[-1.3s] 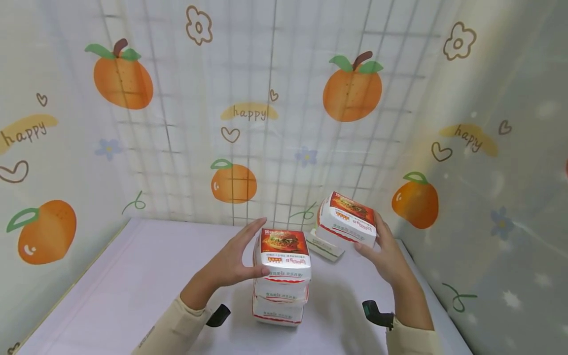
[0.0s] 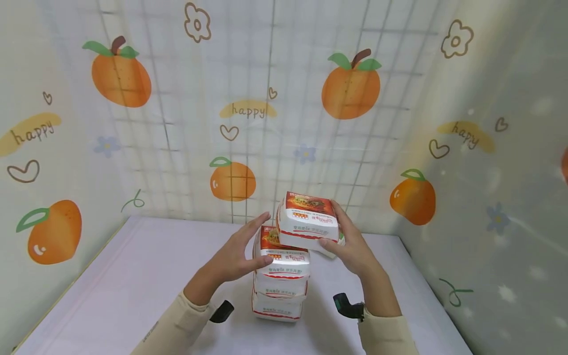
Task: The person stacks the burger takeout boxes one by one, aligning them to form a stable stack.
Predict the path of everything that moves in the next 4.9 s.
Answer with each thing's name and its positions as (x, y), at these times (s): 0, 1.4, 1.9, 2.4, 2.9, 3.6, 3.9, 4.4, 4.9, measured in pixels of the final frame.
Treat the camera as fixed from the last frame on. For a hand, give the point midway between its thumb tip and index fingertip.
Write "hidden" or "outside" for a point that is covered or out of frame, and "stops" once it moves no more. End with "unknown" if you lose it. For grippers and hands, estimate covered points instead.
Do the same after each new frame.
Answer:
red and white burger box: (309, 220) (291, 225) (289, 226) (289, 226) stops
right hand: (339, 216) (325, 226) (324, 228) (324, 228) (324, 230) stops

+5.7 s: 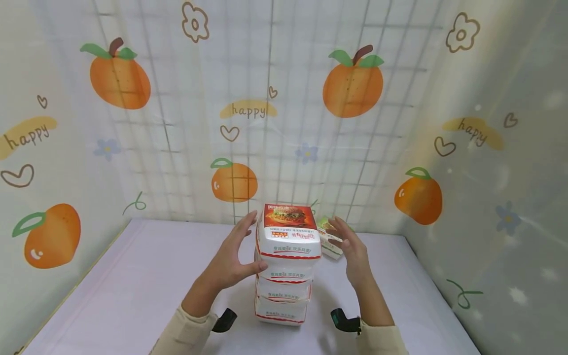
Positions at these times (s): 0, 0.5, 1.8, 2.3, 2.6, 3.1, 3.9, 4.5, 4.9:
green and white burger box: (330, 238) (330, 238) (330, 234) (330, 235) (331, 235) (338, 241) (348, 227) (349, 212) (345, 201)
right hand: (351, 223) (363, 229) (351, 236) (350, 236) (351, 238) (361, 242) (376, 228) (377, 214) (374, 204)

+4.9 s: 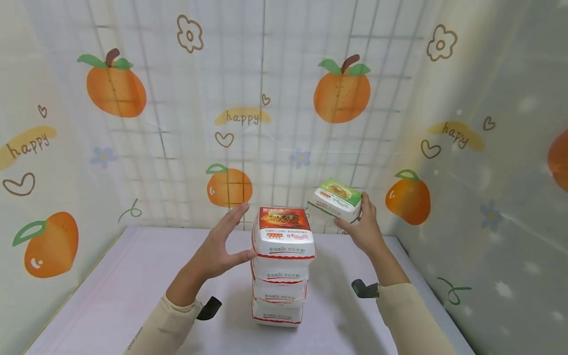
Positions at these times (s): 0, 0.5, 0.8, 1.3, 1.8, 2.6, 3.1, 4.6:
green and white burger box: (335, 201) (330, 186) (327, 182) (318, 176) (315, 175) (306, 179) (303, 178) (291, 191)
left hand: (272, 227) (271, 224) (271, 220) (274, 218) (278, 218) (280, 218) (283, 216) (279, 209)
right hand: (365, 204) (359, 190) (356, 186) (351, 178) (348, 178) (340, 182) (338, 181) (325, 192)

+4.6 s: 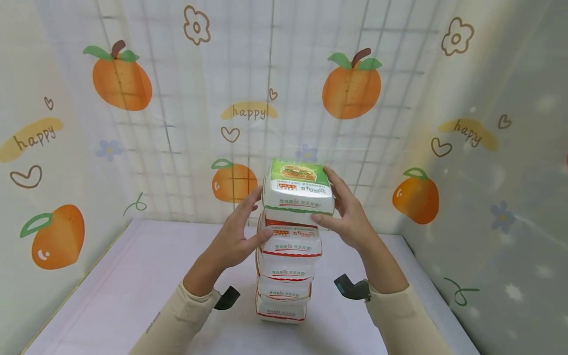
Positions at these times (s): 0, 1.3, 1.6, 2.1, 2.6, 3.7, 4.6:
green and white burger box: (298, 188) (297, 198) (295, 201) (295, 204) stops
right hand: (333, 190) (335, 202) (333, 204) (332, 206) (333, 208) stops

